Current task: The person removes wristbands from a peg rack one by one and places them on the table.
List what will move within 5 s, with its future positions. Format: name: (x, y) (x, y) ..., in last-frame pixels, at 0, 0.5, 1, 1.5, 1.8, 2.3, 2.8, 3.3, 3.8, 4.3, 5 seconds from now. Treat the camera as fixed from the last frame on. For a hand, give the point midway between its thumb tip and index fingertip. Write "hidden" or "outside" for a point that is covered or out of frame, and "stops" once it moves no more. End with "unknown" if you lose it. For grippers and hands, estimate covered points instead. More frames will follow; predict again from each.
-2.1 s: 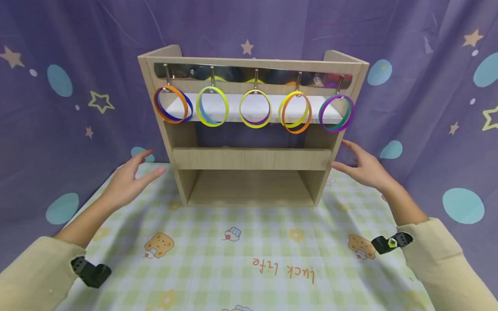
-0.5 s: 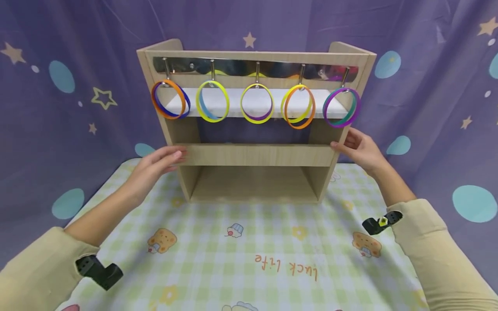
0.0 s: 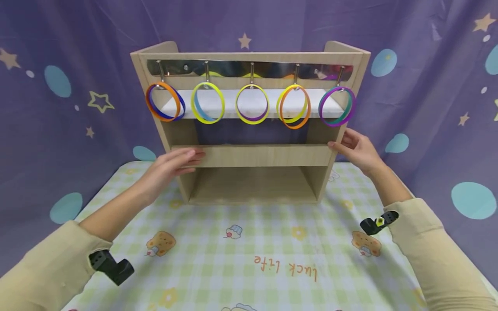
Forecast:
purple wristband: (337, 106) (337, 106) (337, 106) (337, 106) (337, 106) (337, 106) (337, 106) (337, 106) (339, 107) (342, 108) (350, 106)
left hand: (194, 151) (209, 150) (226, 150) (250, 148) (264, 143) (297, 124) (314, 103) (316, 100) (322, 101) (326, 105) (337, 100)

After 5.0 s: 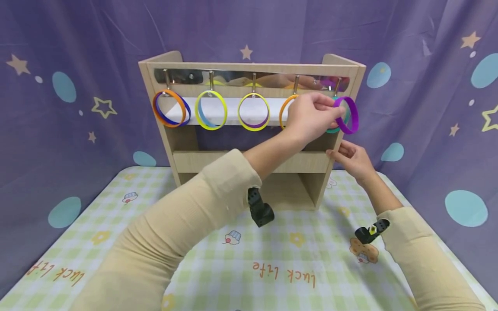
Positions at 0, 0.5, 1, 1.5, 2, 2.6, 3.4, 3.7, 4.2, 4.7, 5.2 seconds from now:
purple wristband: (346, 115) (362, 130) (349, 157) (336, 196) (322, 208) (311, 215) (304, 220) (304, 222) (308, 225) (312, 222) (312, 222)
left hand: (334, 109) (343, 120) (330, 149) (317, 186) (304, 201) (294, 209) (289, 214) (289, 216) (294, 220) (299, 218) (300, 219)

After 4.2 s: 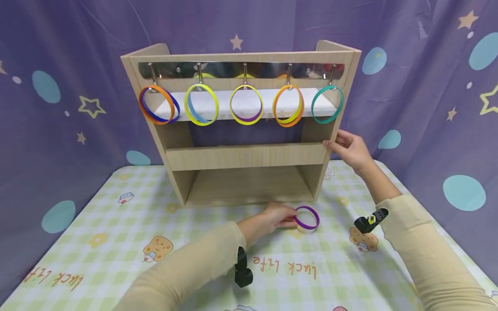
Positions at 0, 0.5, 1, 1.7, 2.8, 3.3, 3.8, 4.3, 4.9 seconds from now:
teal wristband: (328, 105) (328, 105) (328, 105) (328, 105) (328, 105) (328, 105) (332, 104) (335, 104) (342, 102)
left hand: (293, 214) (297, 212) (298, 212) (296, 204) (322, 136) (314, 109) (314, 105) (321, 107) (328, 99)

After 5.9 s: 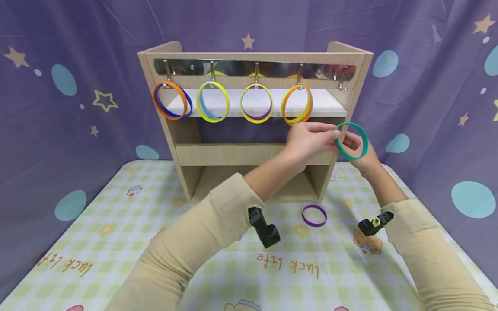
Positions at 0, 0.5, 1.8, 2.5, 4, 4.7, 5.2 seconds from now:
teal wristband: (351, 141) (328, 162) (295, 203) (290, 218) stops
left hand: (334, 131) (311, 155) (282, 197) (276, 212) (289, 162) (280, 119) (280, 115)

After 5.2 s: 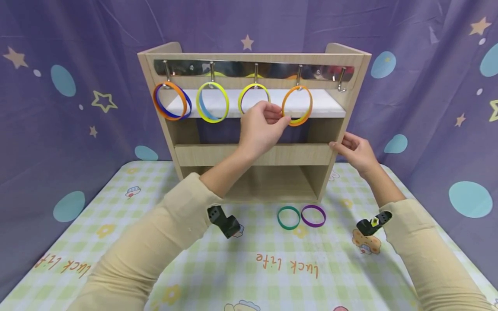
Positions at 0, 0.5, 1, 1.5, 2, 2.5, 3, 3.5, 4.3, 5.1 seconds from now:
orange wristband: (297, 106) (302, 105) (312, 111) (310, 133) (304, 149) (300, 161) (293, 168) (285, 174) (274, 185) (267, 198)
left hand: (280, 116) (286, 113) (293, 110) (292, 129) (286, 148) (283, 158) (276, 165) (269, 171) (258, 180) (252, 193)

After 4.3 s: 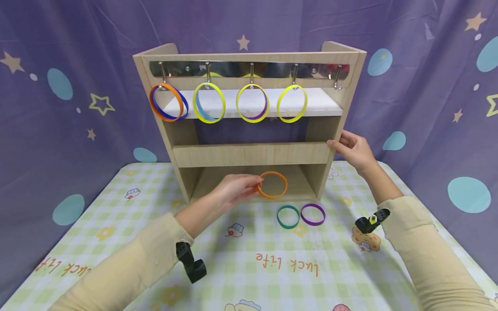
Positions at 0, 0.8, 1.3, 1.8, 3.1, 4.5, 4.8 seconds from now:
orange wristband: (272, 185) (265, 197) (261, 206) (261, 213) stops
left hand: (256, 180) (251, 193) (247, 202) (247, 209) (243, 206) (281, 130) (281, 114)

